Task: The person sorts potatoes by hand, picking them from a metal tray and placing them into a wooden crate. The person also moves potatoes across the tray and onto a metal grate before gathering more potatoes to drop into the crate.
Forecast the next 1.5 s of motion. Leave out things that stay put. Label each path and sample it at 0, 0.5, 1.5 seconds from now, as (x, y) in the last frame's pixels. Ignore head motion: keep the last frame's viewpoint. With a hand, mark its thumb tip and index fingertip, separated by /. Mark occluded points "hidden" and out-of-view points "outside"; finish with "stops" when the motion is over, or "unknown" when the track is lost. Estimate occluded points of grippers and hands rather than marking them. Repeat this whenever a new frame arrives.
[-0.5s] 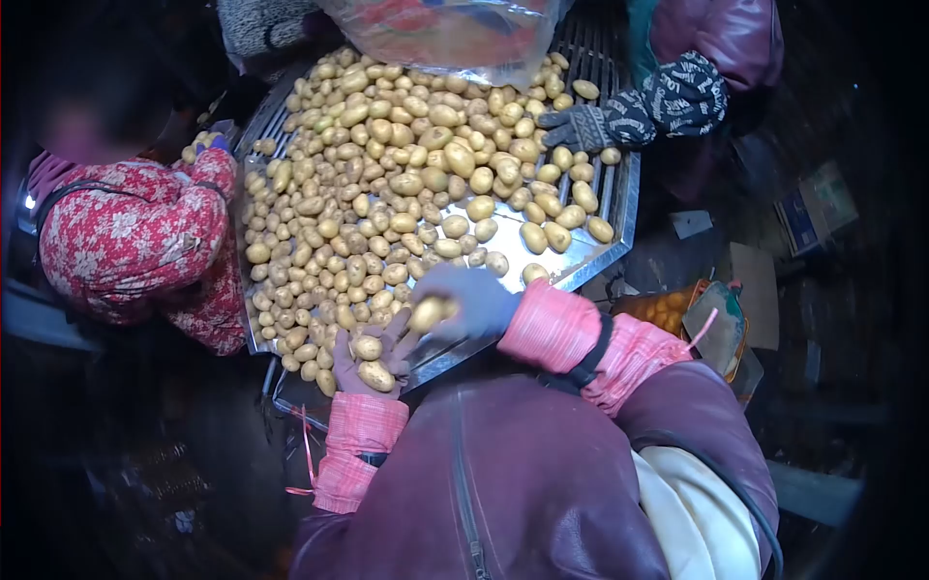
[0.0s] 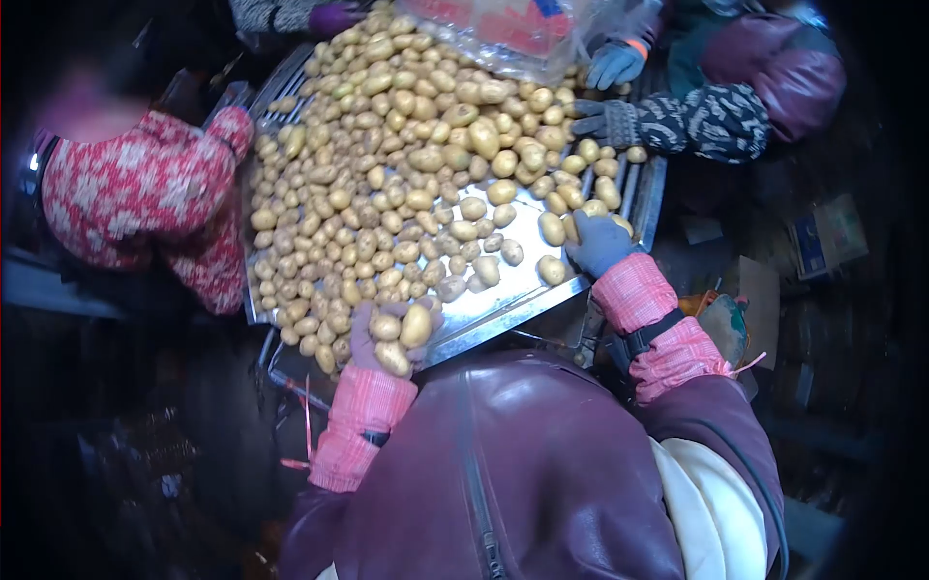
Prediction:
handful of yellow potatoes: (390, 344) (436, 327) (411, 364)
oval yellow potato: (417, 325) (465, 322) (438, 348)
oval yellow potato: (573, 228) (464, 276) (413, 308)
left hand: (365, 297)/(411, 301) (421, 278)/(466, 271) (390, 311)/(424, 301)
right hand: (574, 237)/(580, 223) (474, 304)/(460, 255) (525, 224)/(510, 202)

